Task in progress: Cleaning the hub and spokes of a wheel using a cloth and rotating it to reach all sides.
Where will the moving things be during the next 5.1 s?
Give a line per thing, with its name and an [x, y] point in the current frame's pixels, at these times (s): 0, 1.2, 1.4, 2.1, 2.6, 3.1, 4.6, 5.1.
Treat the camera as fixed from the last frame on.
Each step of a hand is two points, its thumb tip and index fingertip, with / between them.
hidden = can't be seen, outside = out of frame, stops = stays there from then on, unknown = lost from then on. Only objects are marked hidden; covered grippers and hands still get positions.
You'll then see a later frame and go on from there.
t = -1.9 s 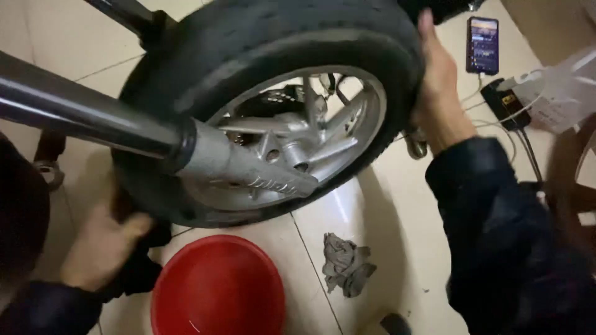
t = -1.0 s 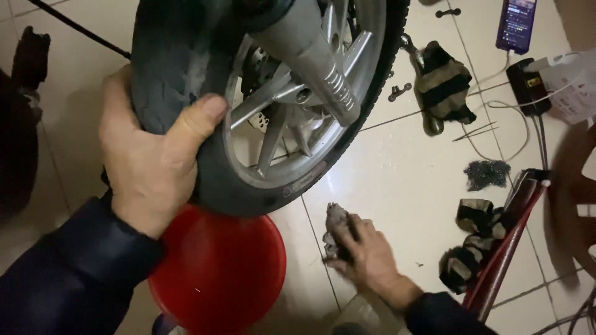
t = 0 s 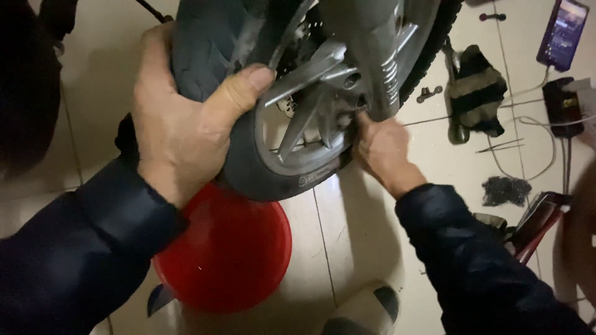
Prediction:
motorcycle wheel with silver spokes and black tire: [321, 65] [314, 64] [309, 67] [308, 69] [295, 71] [300, 73] [317, 69] [319, 71]
crumpled gray cloth: [356, 119] [351, 113] [335, 138] [308, 178] [307, 169] [309, 163] [299, 175] [303, 171]
left hand: [259, 73]/[206, 32] [257, 71]/[199, 17] [256, 72]/[196, 12] [254, 72]/[198, 11] [253, 78]/[184, 14] [256, 78]/[190, 20] [253, 73]/[196, 32] [256, 75]/[201, 31]
right hand: [366, 135]/[360, 112] [358, 137]/[358, 131] [332, 166]/[334, 166] [315, 163]/[298, 147] [322, 167]/[304, 141] [323, 170]/[308, 147] [306, 178]/[288, 162] [321, 183]/[306, 169]

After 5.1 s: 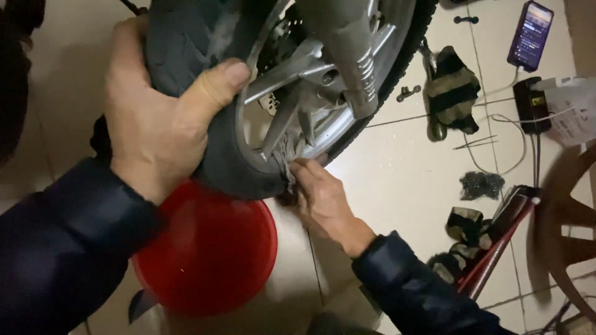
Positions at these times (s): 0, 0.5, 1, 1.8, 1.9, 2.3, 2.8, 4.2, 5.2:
motorcycle wheel with silver spokes and black tire: [298, 65] [295, 65] [292, 63] [289, 65] [283, 64] [279, 60] [287, 63] [279, 64] [264, 69]
crumpled gray cloth: [287, 167] [313, 174] [315, 158] [303, 161] [307, 151] [303, 148] [290, 131] [309, 127] [309, 121]
left hand: [234, 69]/[174, 22] [236, 64]/[176, 12] [234, 65]/[175, 10] [233, 70]/[170, 4] [230, 65]/[170, 4] [230, 67]/[167, 19] [229, 65]/[165, 21] [229, 67]/[169, 35] [226, 68]/[168, 36]
right hand: [305, 180]/[290, 166] [334, 157]/[318, 137] [322, 165]/[317, 146] [317, 162]/[311, 149] [321, 146]/[319, 135] [312, 137]/[301, 128] [302, 158]/[303, 118] [314, 141]/[327, 103] [310, 137]/[331, 92]

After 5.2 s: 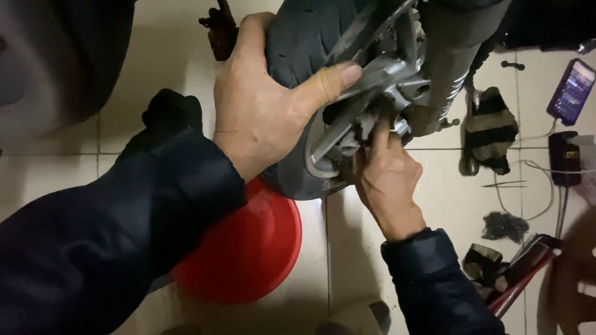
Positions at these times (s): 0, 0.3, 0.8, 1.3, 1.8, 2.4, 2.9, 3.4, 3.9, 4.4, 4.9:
motorcycle wheel with silver spokes and black tire: [372, 79] [370, 79] [372, 81] [366, 80] [370, 76] [368, 84] [375, 81] [392, 80] [405, 74] [406, 75] [396, 81]
crumpled gray cloth: [359, 135] [359, 140] [364, 148] [331, 136] [331, 137] [336, 138] [333, 149] [329, 163] [334, 138] [344, 152] [369, 170]
left hand: [346, 72]/[289, 36] [346, 72]/[289, 38] [346, 71]/[291, 39] [345, 74]/[289, 36] [347, 76]/[289, 43] [345, 77]/[289, 36] [350, 76]/[294, 33] [352, 75]/[296, 26] [355, 75]/[306, 26] stops
right hand: [357, 150]/[388, 112] [349, 156]/[391, 119] [367, 163]/[378, 137] [343, 147]/[343, 116] [336, 143]/[343, 116] [345, 154]/[339, 126] [330, 169]/[316, 151] [329, 178]/[328, 157] [336, 136]/[331, 116] [335, 165]/[324, 158] [377, 180]/[370, 160]

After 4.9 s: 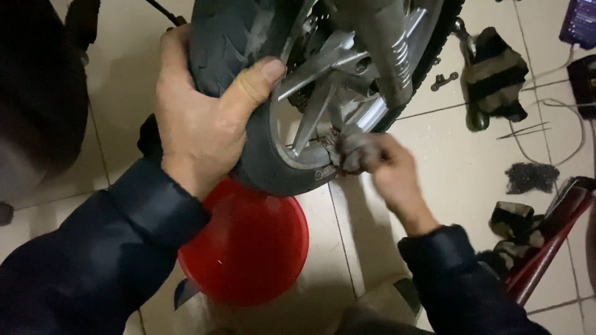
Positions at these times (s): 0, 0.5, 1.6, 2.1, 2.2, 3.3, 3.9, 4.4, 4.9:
motorcycle wheel with silver spokes and black tire: [326, 61] [328, 58] [328, 59] [323, 55] [319, 59] [273, 69] [273, 63] [278, 66] [281, 73]
crumpled gray cloth: [356, 152] [336, 147] [324, 153] [339, 131] [313, 119] [304, 147] [308, 143] [310, 137] [303, 148]
left hand: [272, 70]/[220, 29] [274, 69]/[221, 27] [273, 64]/[222, 31] [270, 69]/[217, 34] [269, 71]/[209, 24] [254, 77]/[204, 29] [251, 76]/[209, 37] [261, 75]/[211, 41] [261, 76]/[209, 41]
right hand: [366, 160]/[355, 141] [333, 162]/[333, 154] [323, 141]/[319, 133] [348, 154]/[337, 131] [333, 144]/[316, 121] [331, 159]/[295, 130] [335, 165]/[301, 136] [322, 150]/[305, 105] [317, 164]/[291, 139]

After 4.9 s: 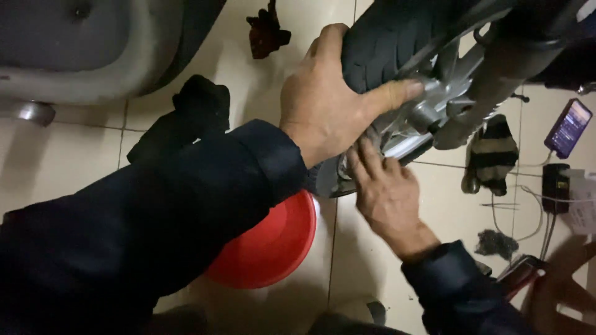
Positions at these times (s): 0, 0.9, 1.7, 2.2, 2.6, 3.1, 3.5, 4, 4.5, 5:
motorcycle wheel with silver spokes and black tire: [421, 86] [422, 85] [426, 90] [423, 88] [431, 89] [437, 90] [430, 86] [422, 79] [428, 77] [435, 84]
crumpled gray cloth: [359, 154] [381, 155] [382, 158] [372, 160] [367, 160] [370, 164] [394, 141] [368, 144] [363, 156] [365, 161]
left hand: [418, 83]/[354, 35] [418, 83]/[362, 23] [417, 84]/[367, 21] [417, 83]/[363, 26] [421, 80]/[371, 22] [419, 79]/[369, 25] [420, 81]/[362, 34] [417, 80]/[356, 34] [419, 79]/[354, 32] [425, 78]/[361, 40]
right hand: [365, 171]/[352, 142] [376, 144]/[389, 148] [378, 156]/[392, 160] [367, 169]/[378, 171] [365, 164]/[360, 153] [362, 164]/[365, 169] [397, 164]/[395, 140] [370, 164]/[356, 147] [378, 179]/[354, 150] [386, 192]/[367, 168]

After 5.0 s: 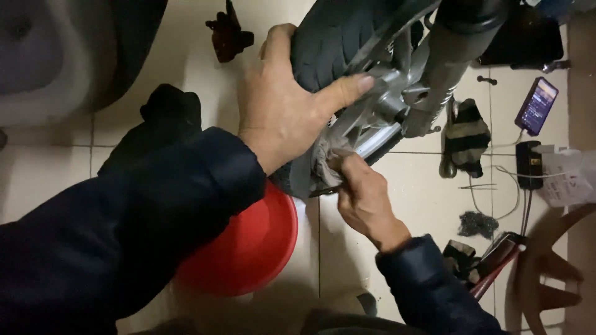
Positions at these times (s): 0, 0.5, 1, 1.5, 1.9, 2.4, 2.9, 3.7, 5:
motorcycle wheel with silver spokes and black tire: [374, 84] [379, 86] [379, 84] [396, 86] [370, 84] [385, 82] [381, 77] [363, 76] [368, 84]
crumpled gray cloth: [330, 161] [368, 137] [354, 175] [392, 154] [416, 118] [431, 119] [476, 78] hidden [363, 145]
left hand: [361, 79]/[302, 46] [361, 80]/[301, 44] [363, 80]/[305, 40] [355, 81]/[314, 37] [348, 82]/[312, 31] [332, 96]/[291, 33] [290, 133]/[260, 79] [296, 105]/[272, 56] [301, 107]/[273, 47]
right hand: [353, 190]/[332, 168] [373, 161]/[377, 138] [367, 182]/[363, 171] [420, 153]/[418, 145] [432, 107]/[425, 97] [459, 89]/[454, 87] [487, 59]/[477, 81] [446, 58]/[446, 64] [375, 163]/[386, 150]

